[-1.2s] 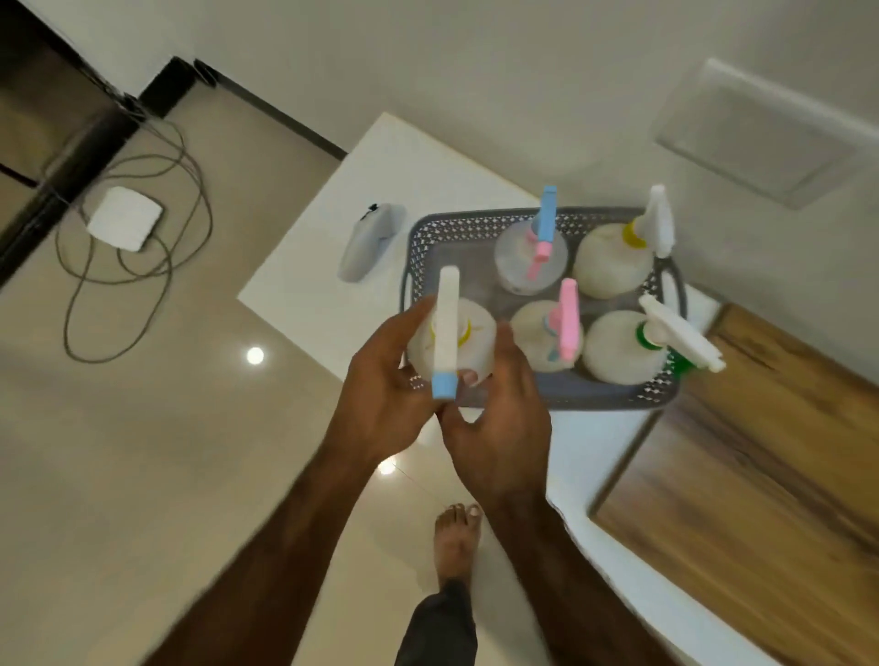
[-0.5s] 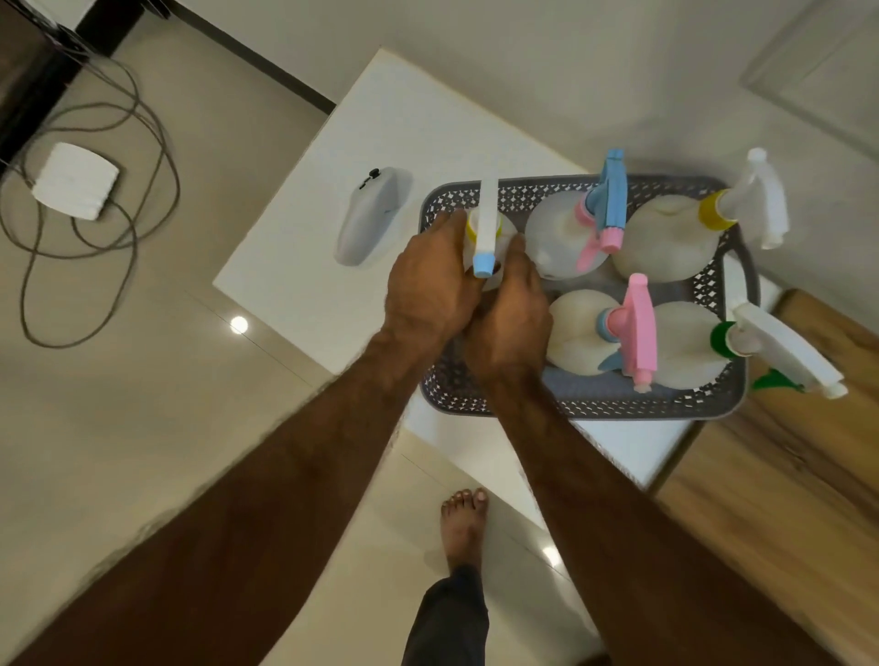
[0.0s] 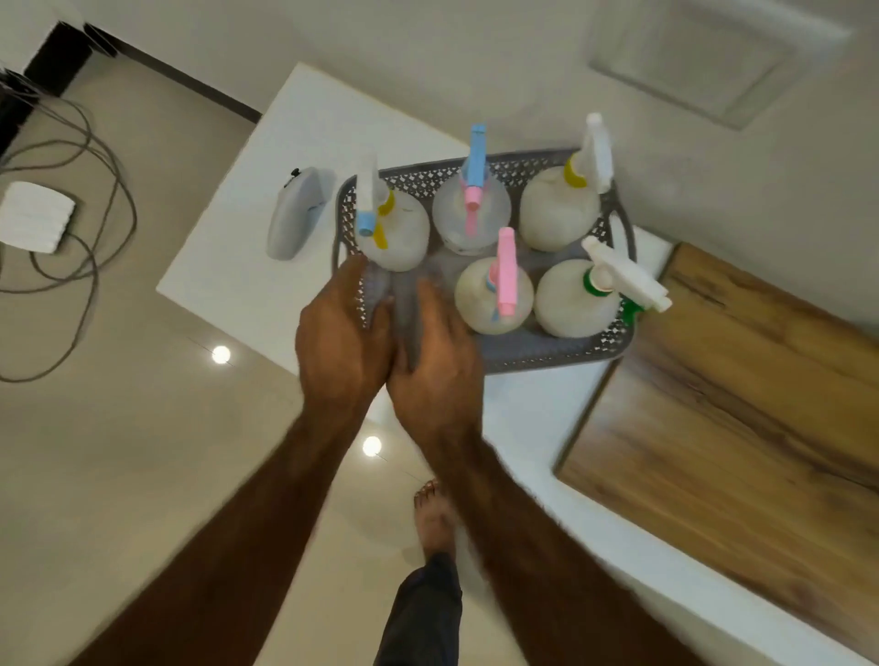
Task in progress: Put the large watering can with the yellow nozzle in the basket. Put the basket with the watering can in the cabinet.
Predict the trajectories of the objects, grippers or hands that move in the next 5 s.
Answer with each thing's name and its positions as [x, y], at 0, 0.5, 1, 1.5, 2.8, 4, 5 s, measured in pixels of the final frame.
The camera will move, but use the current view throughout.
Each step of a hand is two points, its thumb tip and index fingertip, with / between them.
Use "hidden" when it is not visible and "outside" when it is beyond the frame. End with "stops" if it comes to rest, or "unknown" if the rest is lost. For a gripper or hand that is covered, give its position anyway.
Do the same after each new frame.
white spray bottle with blue nozzle: [389, 225] [389, 225] [389, 225] [389, 225] [389, 225] [389, 225] [407, 251]
white spray bottle with yellow nozzle: hidden outside outside outside [407, 306] [399, 311] [402, 349]
gray plastic basket of spray bottles: [483, 264] [483, 264] [483, 264] [483, 264] [483, 264] [478, 263] [492, 314]
left hand: [398, 300]/[386, 280] [758, 515]/[750, 473] outside outside [422, 335]/[381, 286] [348, 284]/[362, 294] [414, 461]/[410, 467]
right hand: [402, 343]/[426, 294] [781, 530]/[776, 497] outside outside [415, 342]/[432, 285] [616, 291]/[615, 269] [672, 368]/[667, 344]

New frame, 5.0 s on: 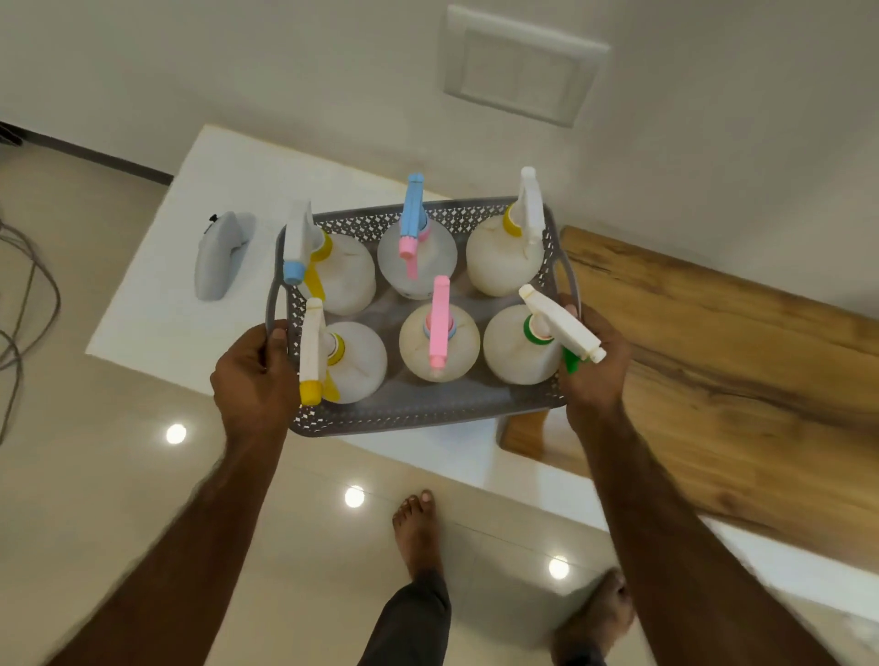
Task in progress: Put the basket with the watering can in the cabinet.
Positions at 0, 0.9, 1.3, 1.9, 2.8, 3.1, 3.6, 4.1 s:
white spray bottle with blue nozzle: [330, 268] outside outside outside outside [875, 500] [868, 481] [861, 467]
white spray bottle with yellow nozzle: [342, 360] outside outside outside [849, 568] [840, 534] [839, 515] [833, 500]
gray plastic basket of spray bottles: [423, 316] outside outside outside [857, 536] [850, 504] [849, 487] [847, 476]
left hand: [373, 467]/[372, 476] outside outside outside [818, 532]/[799, 526] [813, 501]/[790, 492] [807, 484]/[786, 472] [811, 485]/[789, 472]
right hand: [569, 325]/[562, 306] outside outside outside outside outside outside outside

